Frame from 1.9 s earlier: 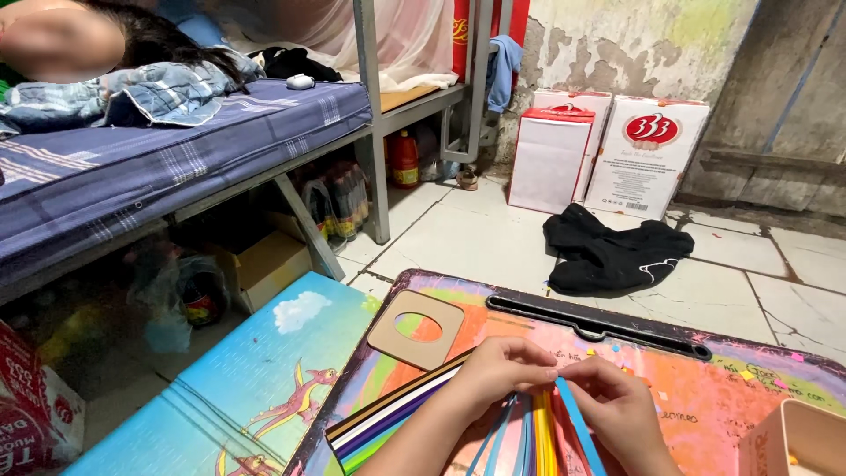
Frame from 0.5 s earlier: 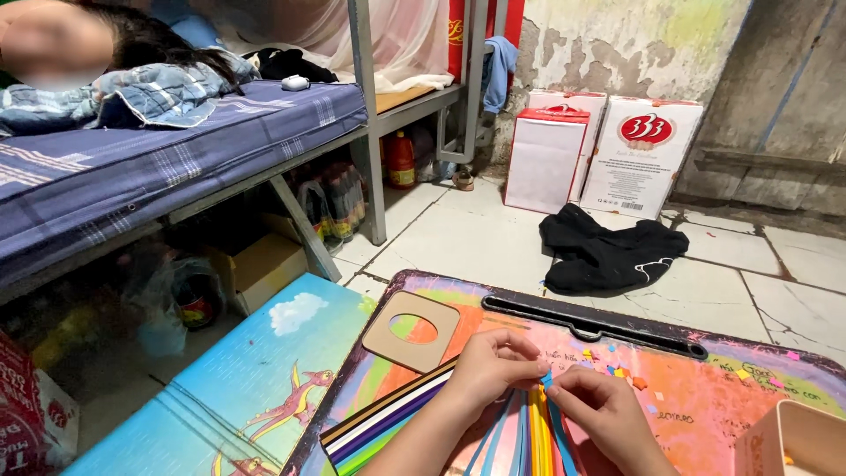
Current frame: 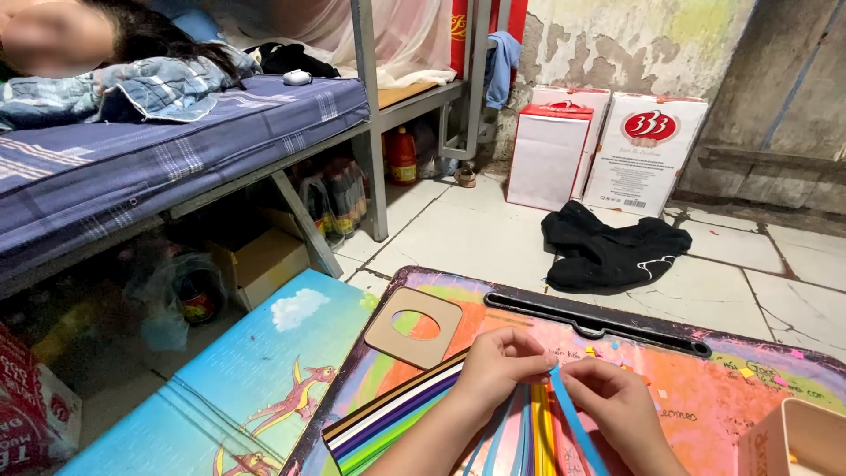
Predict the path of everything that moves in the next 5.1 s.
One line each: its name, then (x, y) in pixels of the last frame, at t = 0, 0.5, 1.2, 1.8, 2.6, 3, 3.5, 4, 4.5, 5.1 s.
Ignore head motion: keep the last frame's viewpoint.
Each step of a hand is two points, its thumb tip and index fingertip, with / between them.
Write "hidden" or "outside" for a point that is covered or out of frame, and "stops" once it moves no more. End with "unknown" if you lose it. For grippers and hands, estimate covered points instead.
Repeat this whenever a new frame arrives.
blue paper strip: (567, 407) (567, 417) (560, 416) (555, 400) (584, 393) (559, 398) (562, 394) (559, 374) (536, 393) (547, 388)
left hand: (557, 360)/(541, 355) (551, 380)/(549, 356) (554, 382)/(552, 362) (553, 375)/(551, 361) (558, 374)/(556, 360) (554, 374)/(550, 351) (549, 367)/(545, 346) (561, 369)/(559, 354) (558, 377)/(555, 362) (559, 372)/(552, 359)

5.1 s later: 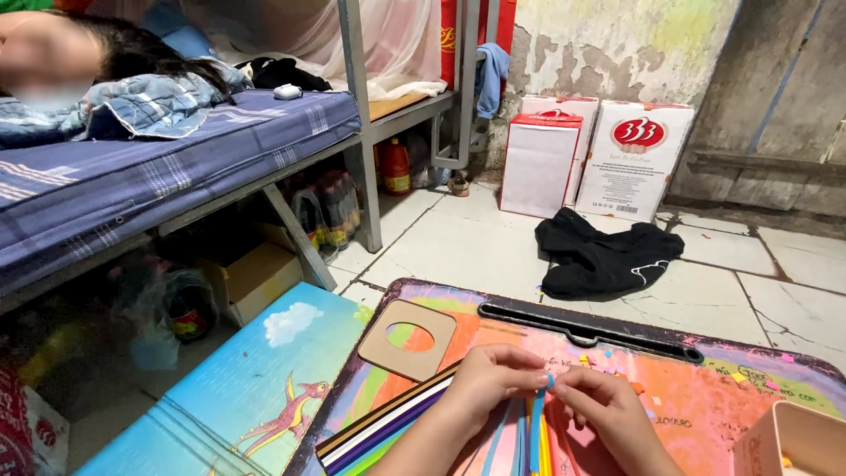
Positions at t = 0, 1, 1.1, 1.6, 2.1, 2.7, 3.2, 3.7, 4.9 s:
blue paper strip: (541, 399) (549, 408) (547, 406) (554, 410) (566, 400) (560, 364) (561, 407) (544, 400) (554, 410)
left hand: (551, 383)/(545, 370) (545, 387)/(546, 384) (545, 385)/(544, 383) (541, 378)/(537, 376) (544, 376)/(542, 373) (548, 376)/(549, 373) (548, 379)/(546, 380) (535, 370)/(512, 365) (549, 395)/(550, 385)
right hand: (554, 388)/(553, 401) (553, 388)/(552, 407) (554, 387)/(553, 407) (552, 396)/(542, 383) (554, 392)/(547, 382) (551, 388)/(556, 380) (554, 391)/(549, 386) (559, 382)/(546, 378) (551, 391)/(547, 407)

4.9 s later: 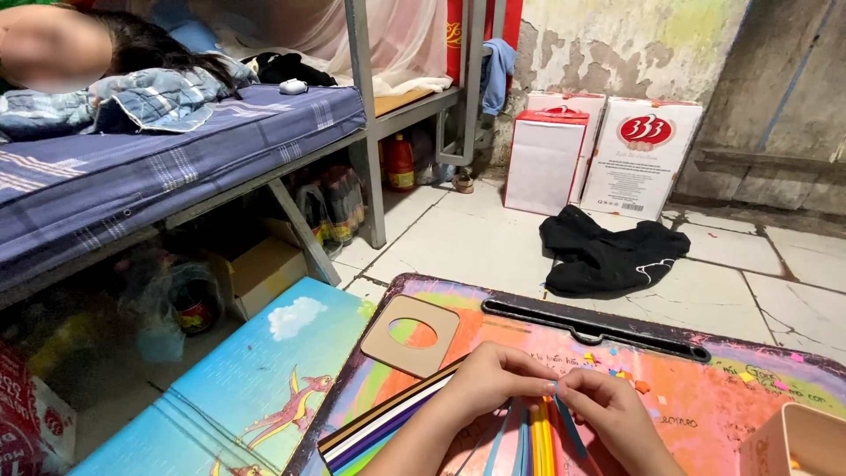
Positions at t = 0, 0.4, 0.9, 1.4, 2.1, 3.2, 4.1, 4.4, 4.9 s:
blue paper strip: (560, 406) (561, 408) (559, 411) (540, 380) (563, 414) (553, 378) (556, 403) (557, 408) (553, 389)
left hand: (556, 390)/(557, 381) (554, 387)/(552, 381) (551, 382)/(545, 380) (553, 378)/(552, 376) (554, 389)/(548, 378) (552, 374)/(548, 365) (548, 383)/(544, 371) (553, 385)/(546, 373) (551, 379)/(548, 365)
right hand: (557, 386)/(553, 403) (557, 390)/(551, 399) (557, 395)/(549, 400) (556, 389)/(551, 373) (559, 384)/(556, 396) (555, 387)/(551, 372) (563, 387)/(556, 383) (555, 387)/(551, 396) (555, 390)/(553, 400)

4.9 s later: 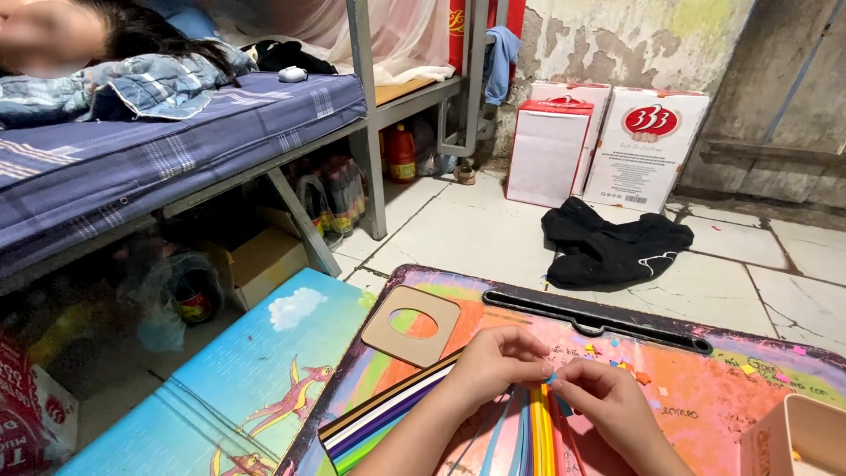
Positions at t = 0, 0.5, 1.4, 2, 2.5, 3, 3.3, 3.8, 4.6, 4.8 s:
left hand: (550, 371)/(548, 357) (550, 372)/(548, 357) (549, 365)/(540, 356) (557, 370)/(548, 361) (556, 382)/(550, 370) (558, 372)/(557, 366) (560, 381)/(564, 374) (556, 375)/(555, 371) (553, 365)/(548, 364) (550, 362)/(548, 357)
right hand: (554, 382)/(553, 392) (554, 383)/(551, 394) (557, 378)/(545, 376) (559, 380)/(552, 379) (560, 378)/(550, 374) (559, 378)/(556, 387) (563, 387)/(560, 399) (560, 378)/(559, 395) (560, 374)/(554, 368) (562, 379)/(551, 364)

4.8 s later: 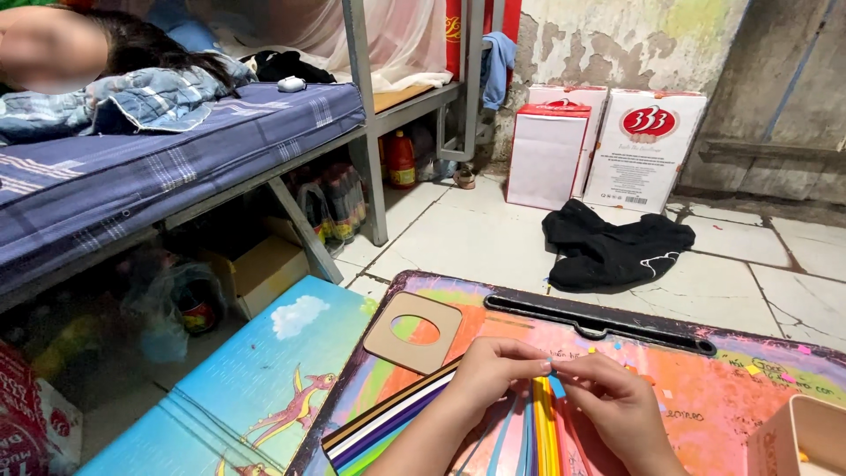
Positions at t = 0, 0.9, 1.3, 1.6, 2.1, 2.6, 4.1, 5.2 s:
blue paper strip: (555, 382) (558, 362) (560, 363) (562, 368) (548, 385) (549, 383) (566, 373) (566, 369)
left hand: (552, 365)/(550, 361) (556, 368)/(552, 363) (558, 368)/(555, 365) (559, 366)/(559, 369) (550, 373)/(537, 361) (554, 371)/(540, 362) (570, 376)/(571, 366) (567, 373)/(569, 364)
right hand: (565, 382)/(554, 368) (567, 377)/(563, 374) (564, 375)/(564, 366) (567, 377)/(562, 376) (560, 383)/(552, 385) (551, 391)/(547, 400) (573, 377)/(568, 394) (575, 371)/(570, 390)

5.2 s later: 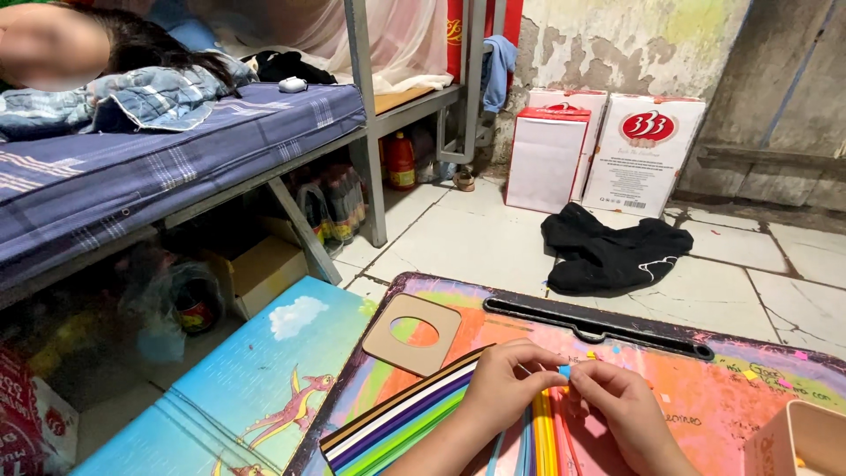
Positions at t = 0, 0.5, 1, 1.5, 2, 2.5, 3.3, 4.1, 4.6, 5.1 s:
left hand: (566, 375)/(568, 366) (566, 375)/(569, 366) (565, 373)/(570, 362) (553, 370)/(553, 372) (553, 370)/(555, 370) (545, 369)/(552, 366) stops
right hand: (573, 374)/(568, 393) (570, 370)/(566, 392) (572, 370)/(570, 393) (556, 382)/(555, 399) (557, 380)/(554, 388) (559, 382)/(551, 375) (560, 381)/(551, 379) stops

